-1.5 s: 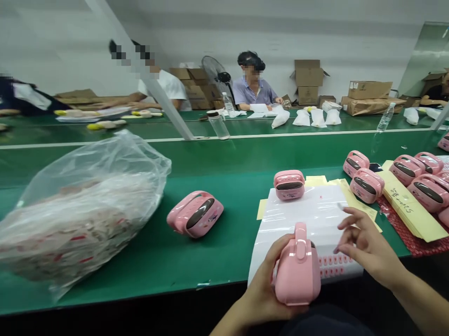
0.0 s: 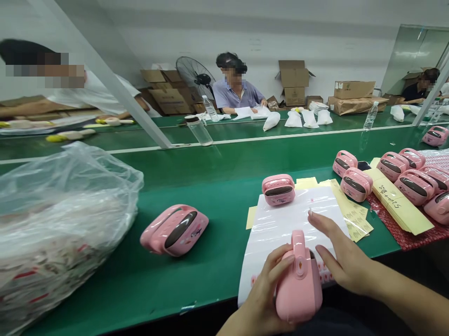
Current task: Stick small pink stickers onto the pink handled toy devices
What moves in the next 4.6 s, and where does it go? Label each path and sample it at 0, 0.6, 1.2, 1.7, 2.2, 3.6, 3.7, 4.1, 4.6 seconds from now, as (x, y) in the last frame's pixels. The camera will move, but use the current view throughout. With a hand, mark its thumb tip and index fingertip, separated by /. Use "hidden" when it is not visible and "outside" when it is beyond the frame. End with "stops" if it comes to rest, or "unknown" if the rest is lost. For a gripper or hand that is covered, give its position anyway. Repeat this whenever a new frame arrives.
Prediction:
pink handled toy device: (298, 283) (311, 273) (317, 194) stops
pink handled toy device: (175, 231) (175, 231) (175, 231) (214, 227) (276, 275) (279, 264) (278, 264) stops
left hand: (304, 321)/(293, 260) (300, 333)/(283, 252) (185, 228)/(125, 232) (219, 236)/(185, 213) (256, 324)/(249, 230) (254, 273)/(274, 246) (255, 274)/(273, 247) (256, 278)/(273, 245) (252, 273)/(278, 247)
right hand: (317, 250)/(307, 215) (313, 235)/(305, 210) (325, 182)/(319, 171) (289, 216)/(286, 191) (290, 236)/(291, 215) (304, 254)/(315, 235) (303, 254)/(314, 235) (301, 252)/(308, 237) (307, 267)/(303, 243)

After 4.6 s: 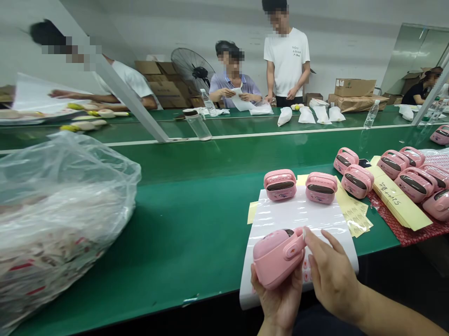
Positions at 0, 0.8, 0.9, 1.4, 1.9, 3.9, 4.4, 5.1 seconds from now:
pink handled toy device: (278, 258) (257, 256) (257, 257) (264, 257) (309, 277) hidden (282, 259) (294, 242)
left hand: (256, 265)/(281, 240) (230, 268)/(248, 234) (228, 269)/(246, 234) (250, 273)/(244, 237) (301, 289)/(299, 247) unknown
right hand: (311, 260)/(309, 235) (339, 272)/(329, 259) (339, 274)/(327, 263) (334, 262)/(332, 248) (315, 265)/(305, 227) (357, 206)/(354, 206) (356, 202)/(361, 211) (305, 242)/(308, 244)

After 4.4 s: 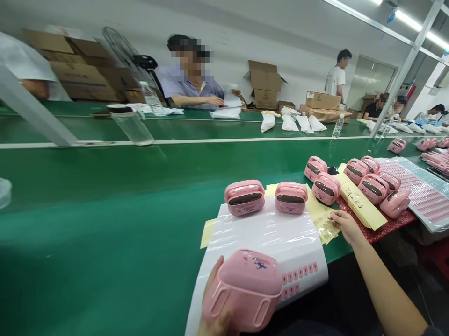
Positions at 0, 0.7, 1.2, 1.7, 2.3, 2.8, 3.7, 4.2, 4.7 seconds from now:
pink handled toy device: (290, 199) (290, 199) (290, 199) (290, 199) (296, 200) (303, 196) (296, 198) stops
pink handled toy device: (244, 289) (261, 264) (253, 265) (259, 266) (242, 258) (223, 247) (217, 250) (219, 225) (219, 225)
pink handled toy device: (245, 198) (245, 198) (245, 198) (245, 198) (245, 198) (245, 198) (242, 201) (250, 202) (248, 227)
left hand: (224, 296)/(220, 257) (250, 259)/(240, 236) (237, 256)/(234, 239) (199, 306)/(244, 253) (243, 268)/(227, 244) (230, 260)/(209, 241) (217, 268)/(199, 248) (221, 252)/(188, 226) unknown
right hand: (326, 211)/(331, 220) (272, 263)/(276, 264) (273, 267)/(271, 270) (267, 315)/(282, 233) (305, 185)/(303, 176) (308, 182)/(309, 184) (252, 190)/(244, 176) (267, 181)/(266, 170) (316, 215)/(318, 218)

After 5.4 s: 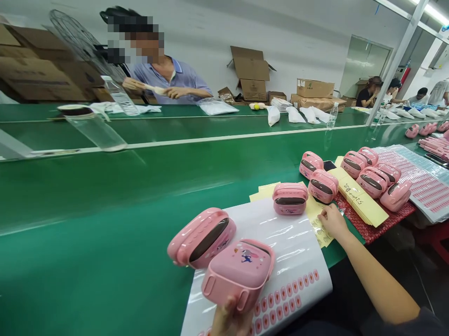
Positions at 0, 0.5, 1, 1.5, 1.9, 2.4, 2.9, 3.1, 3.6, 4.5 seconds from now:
pink handled toy device: (239, 275) (241, 278) (259, 279) (258, 281) (250, 280) (192, 315) outside outside (196, 332) (230, 321)
left hand: (227, 292)/(224, 262) (214, 284)/(224, 261) (249, 268)/(241, 251) (246, 270)/(239, 254) (221, 271)/(234, 252) outside/(163, 293) outside/(147, 314) outside/(157, 307) outside/(180, 296) (201, 323)/(238, 273)
right hand: (320, 216)/(321, 219) (322, 211)/(326, 219) (268, 264)/(275, 268) (272, 262)/(272, 269) (308, 238)/(306, 241) (316, 223)/(314, 221) (309, 303)/(293, 301) (307, 300)/(292, 297) (310, 307)/(294, 306) (261, 311)/(274, 287)

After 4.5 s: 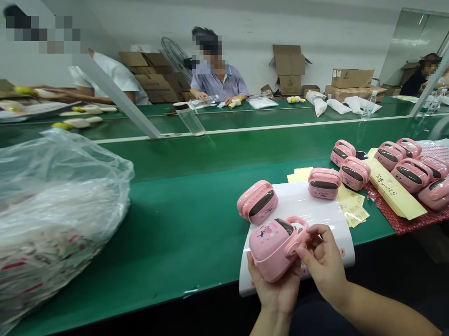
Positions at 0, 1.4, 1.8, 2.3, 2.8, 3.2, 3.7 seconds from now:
pink handled toy device: (276, 248) (277, 248) (278, 248) (280, 250) (278, 251) (279, 251) (271, 239)
left hand: (256, 248)/(277, 228) (262, 247)/(282, 227) (264, 247)/(283, 225) (265, 249)/(286, 232) (265, 250)/(283, 228) (261, 248)/(277, 229) (248, 241)/(260, 222)
right hand: (297, 248)/(307, 235) (295, 243)/(301, 237) (297, 243)/(300, 241) (298, 246)/(301, 245) (299, 246)/(299, 242) (301, 241)/(305, 228) (316, 251)/(311, 228)

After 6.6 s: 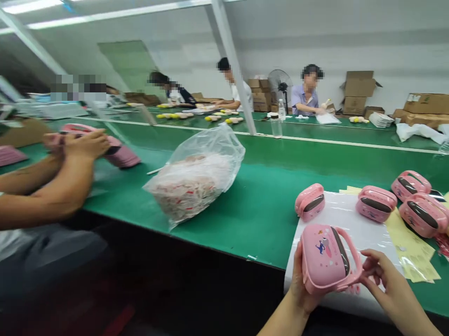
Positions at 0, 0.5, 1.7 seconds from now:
pink handled toy device: (328, 258) (339, 272) (350, 290)
left hand: (303, 243)/(329, 240) (335, 310)/(332, 239) (342, 327)/(346, 256)
right hand: (364, 269)/(361, 254) (381, 247)/(380, 231) (362, 275)/(343, 241)

